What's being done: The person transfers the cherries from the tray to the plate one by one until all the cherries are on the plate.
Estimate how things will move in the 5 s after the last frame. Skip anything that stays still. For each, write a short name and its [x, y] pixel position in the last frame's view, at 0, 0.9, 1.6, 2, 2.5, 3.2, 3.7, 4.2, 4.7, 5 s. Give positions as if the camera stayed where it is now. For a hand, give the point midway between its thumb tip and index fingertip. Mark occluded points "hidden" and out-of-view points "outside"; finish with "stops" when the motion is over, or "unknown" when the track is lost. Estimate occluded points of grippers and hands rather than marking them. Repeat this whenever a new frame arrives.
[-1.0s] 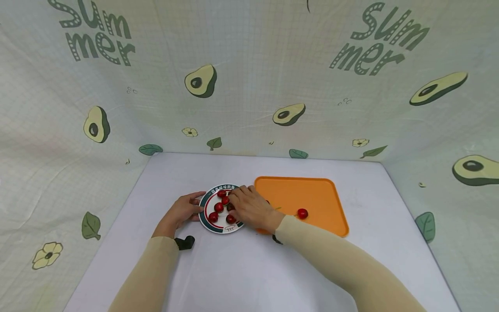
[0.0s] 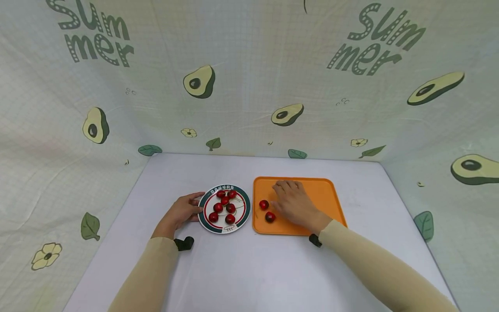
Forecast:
red cherry: [301, 213] [301, 213] [301, 213] [301, 213] [301, 213] [305, 207] [305, 207] [305, 207] [304, 204] [300, 200]
right hand: [274, 197] [289, 209] [308, 216] [314, 220] [313, 221] [319, 218] [320, 218] [319, 220] [318, 217] [315, 212]

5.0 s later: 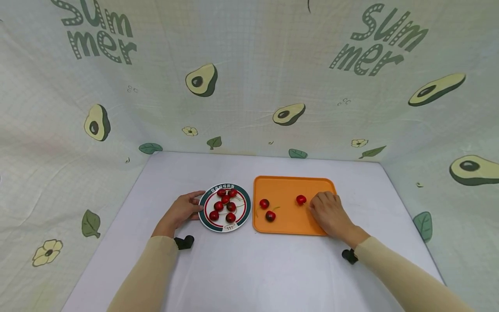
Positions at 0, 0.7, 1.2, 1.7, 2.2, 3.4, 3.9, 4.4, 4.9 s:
red cherry: [301, 199] [282, 187] [259, 185] [230, 192] [220, 197] [211, 197] stops
right hand: [315, 211] [295, 197] [272, 194] [241, 198] [231, 202] [234, 199] [248, 197] [272, 195] [282, 204]

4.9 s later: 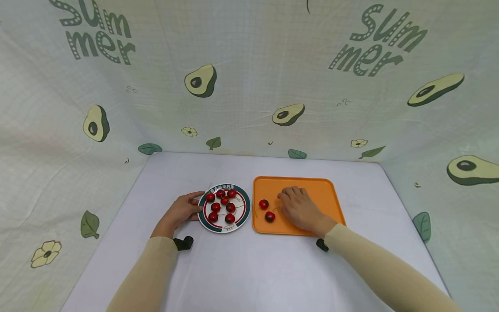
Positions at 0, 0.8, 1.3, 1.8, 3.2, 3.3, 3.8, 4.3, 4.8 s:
dark red cherry: [270, 217] [270, 217] [269, 215] [269, 210] [242, 202] [239, 203] [225, 210] stops
right hand: [282, 204] [278, 211] [279, 212] [283, 209] [255, 203] [252, 204] [239, 209] stops

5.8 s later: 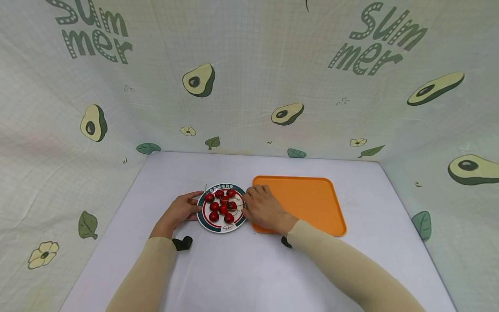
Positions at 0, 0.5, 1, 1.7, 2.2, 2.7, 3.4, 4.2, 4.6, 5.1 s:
red cherry: [263, 203] [263, 203] [263, 203] [262, 203] [262, 202] [264, 203] [264, 203] [264, 203] [258, 196] [243, 192]
right hand: [246, 207] [256, 203] [263, 203] [257, 202] [265, 205] [276, 207] [276, 212] [276, 210] [270, 203] [254, 200]

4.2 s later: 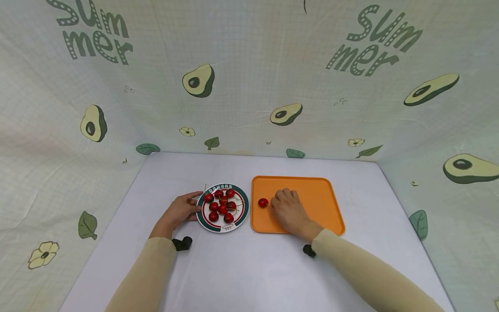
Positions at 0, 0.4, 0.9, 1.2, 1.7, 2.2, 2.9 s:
red cherry: [263, 203] [257, 196] [242, 192] [240, 193] [237, 197] stops
right hand: [275, 209] [269, 203] [253, 199] [250, 200] [245, 205] [243, 204] [256, 199]

